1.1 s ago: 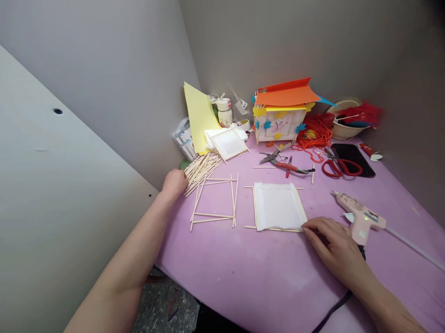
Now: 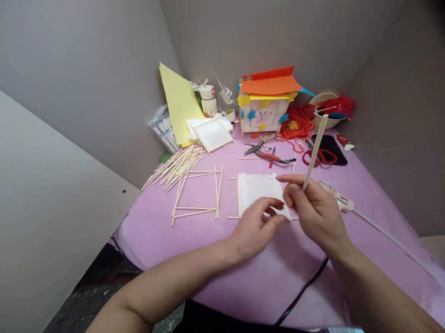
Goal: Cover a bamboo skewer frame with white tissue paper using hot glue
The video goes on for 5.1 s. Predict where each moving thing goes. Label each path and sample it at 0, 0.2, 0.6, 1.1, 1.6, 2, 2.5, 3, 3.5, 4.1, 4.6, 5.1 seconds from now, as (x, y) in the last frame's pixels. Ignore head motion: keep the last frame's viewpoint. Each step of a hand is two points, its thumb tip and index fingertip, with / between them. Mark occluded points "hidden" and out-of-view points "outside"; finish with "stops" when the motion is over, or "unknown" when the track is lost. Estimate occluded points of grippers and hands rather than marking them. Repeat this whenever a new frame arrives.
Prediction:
bamboo skewer: (315, 153) (276, 165) (268, 186) (266, 209) (257, 210) (257, 210) (258, 208) (270, 209) (274, 210) (278, 210) stops
left hand: (279, 215)/(281, 210) (258, 217)/(259, 210) (250, 213)/(248, 218) (229, 201)/(235, 202) (228, 206)/(237, 208) (230, 207)/(239, 209) (232, 206)/(242, 207) (265, 207)/(269, 212) (267, 207)/(276, 211) (273, 208)/(280, 212) stops
right hand: (289, 185)/(277, 179) (287, 183)/(279, 175) (290, 194)/(281, 193) (289, 208)/(281, 210) (284, 212)/(276, 216) (286, 214)/(273, 218) (279, 206)/(279, 212) (285, 208)/(275, 209) (290, 209)/(284, 215) stops

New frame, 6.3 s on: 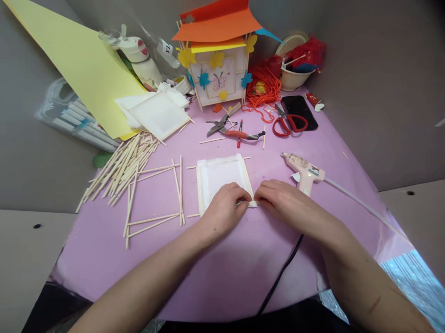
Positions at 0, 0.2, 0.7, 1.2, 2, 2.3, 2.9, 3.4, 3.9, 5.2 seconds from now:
bamboo skewer: (250, 203) (249, 203) (250, 205) (253, 202) (191, 174) (156, 185) (190, 186) (182, 206) (203, 219) (211, 234)
red-handled pruning shears: (228, 130) (228, 130) (228, 130) (228, 130) (227, 121) (254, 108) (216, 212) (254, 192) (248, 201) (253, 215)
left hand: (244, 201)/(252, 204) (245, 202)/(252, 205) (246, 202)/(251, 207) (250, 203)/(252, 204) (195, 183)/(196, 181) (158, 171)/(158, 169) (193, 190)/(193, 186) (183, 205)/(188, 195) (207, 223)/(210, 210) (220, 235)/(221, 227)
right hand: (262, 199)/(258, 206) (263, 200)/(259, 207) (259, 202)/(257, 207) (263, 203)/(263, 208) (228, 123)/(234, 127) (267, 141)/(286, 147) (210, 292)/(192, 241) (277, 235)/(252, 202) (274, 224)/(256, 202) (276, 231)/(258, 212)

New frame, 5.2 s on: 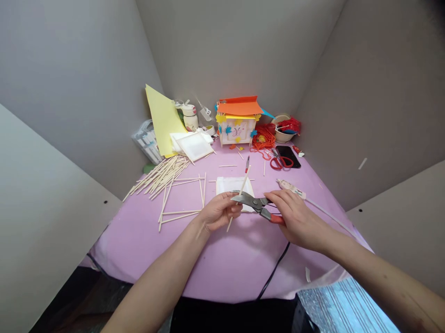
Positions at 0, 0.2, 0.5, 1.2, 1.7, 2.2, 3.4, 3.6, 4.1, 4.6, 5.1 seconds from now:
bamboo skewer: (236, 203) (233, 201) (229, 202) (224, 193) (219, 188) (233, 191) (235, 208) (238, 206) stops
red-handled pruning shears: (259, 204) (256, 202) (256, 199) (246, 189) (247, 162) (239, 159) stops
left hand: (243, 201)/(241, 202) (240, 201)/(238, 201) (238, 194)/(233, 195) (232, 188)/(228, 193) (226, 188)/(227, 187) (228, 196)/(238, 192) (215, 208)/(225, 210) (216, 207)/(226, 208) (229, 211)/(234, 208) stops
right hand: (273, 212)/(262, 197) (272, 210)/(260, 198) (276, 212)/(259, 200) (259, 204)/(252, 198) (252, 170)/(252, 163) (239, 164)/(238, 155) (251, 206)/(246, 212) (259, 200)/(250, 202) (258, 206)/(254, 210) (250, 208)/(248, 210) (250, 207)/(249, 213)

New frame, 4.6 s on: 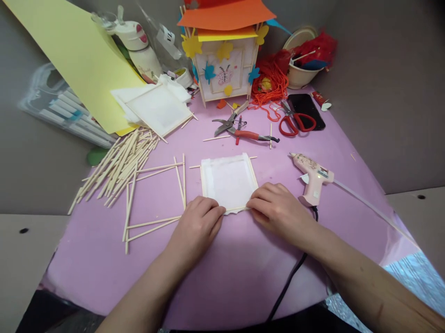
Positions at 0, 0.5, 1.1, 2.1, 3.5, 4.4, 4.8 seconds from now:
left hand: (222, 215)/(227, 212) (223, 214)/(226, 213) (221, 215)/(225, 214) (222, 213)/(225, 215) (218, 215)/(223, 203) (229, 209)/(230, 216) (226, 209)/(229, 210)
right hand: (251, 208)/(249, 210) (251, 208)/(250, 214) (251, 207)/(247, 212) (251, 207)/(249, 215) (254, 206)/(252, 212) (255, 206)/(251, 208) (259, 202)/(256, 195)

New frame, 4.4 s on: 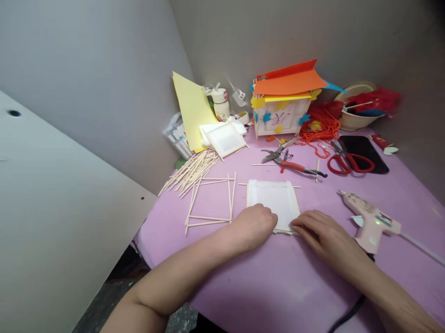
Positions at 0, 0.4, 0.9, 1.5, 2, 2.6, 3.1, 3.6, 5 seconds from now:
bamboo skewer: (277, 230) (279, 229) (180, 163) hidden hidden (284, 220) (269, 205) (281, 200) hidden
bamboo skewer: hidden hidden hidden hidden (218, 169) (291, 210) (310, 205) (299, 188) (290, 192)
left hand: (270, 223)/(269, 230) (269, 220)/(271, 222) (180, 173)/(181, 170) (187, 175)/(188, 173) (217, 180)/(211, 176) (300, 219)/(284, 210) (279, 203)/(270, 197) (287, 213)/(282, 205) (284, 216)/(290, 218)
right hand: (296, 228)/(292, 229) (302, 224)/(298, 217) (300, 223)/(297, 218) (298, 226)/(295, 222) (299, 224)/(293, 223) (293, 194)/(289, 199) (302, 209)/(298, 198) (287, 203)/(283, 207) (285, 206)/(280, 208)

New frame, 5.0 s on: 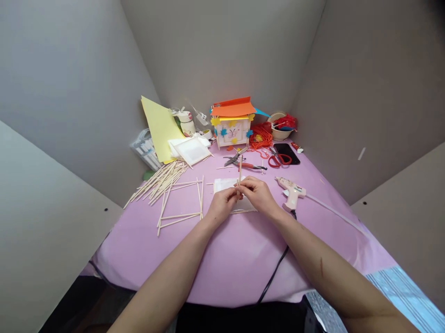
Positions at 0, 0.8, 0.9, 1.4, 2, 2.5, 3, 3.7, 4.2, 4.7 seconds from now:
bamboo skewer: (240, 178) (241, 177) (240, 176) (241, 180) (215, 169) (194, 171) (219, 174) (219, 179) (211, 171) (214, 175)
red-handled pruning shears: (239, 163) (239, 163) (239, 163) (239, 163) (237, 162) (238, 170) (240, 171) (238, 180) (237, 186) (232, 189)
left hand: (239, 197)/(244, 198) (242, 192)/(245, 193) (240, 189)/(244, 196) (238, 190)/(242, 201) (216, 180)/(220, 187) (201, 173)/(204, 179) (221, 178)/(224, 186) (230, 185)/(229, 191) (212, 179)/(218, 183) (212, 182)/(218, 182)
right hand: (237, 186)/(235, 190) (236, 181)/(237, 189) (236, 183)/(236, 190) (235, 185)/(239, 195) (236, 167)/(239, 161) (252, 189)/(255, 192) (235, 205)/(244, 199) (234, 219)/(224, 185) (253, 205)/(242, 181) (246, 210)/(240, 184)

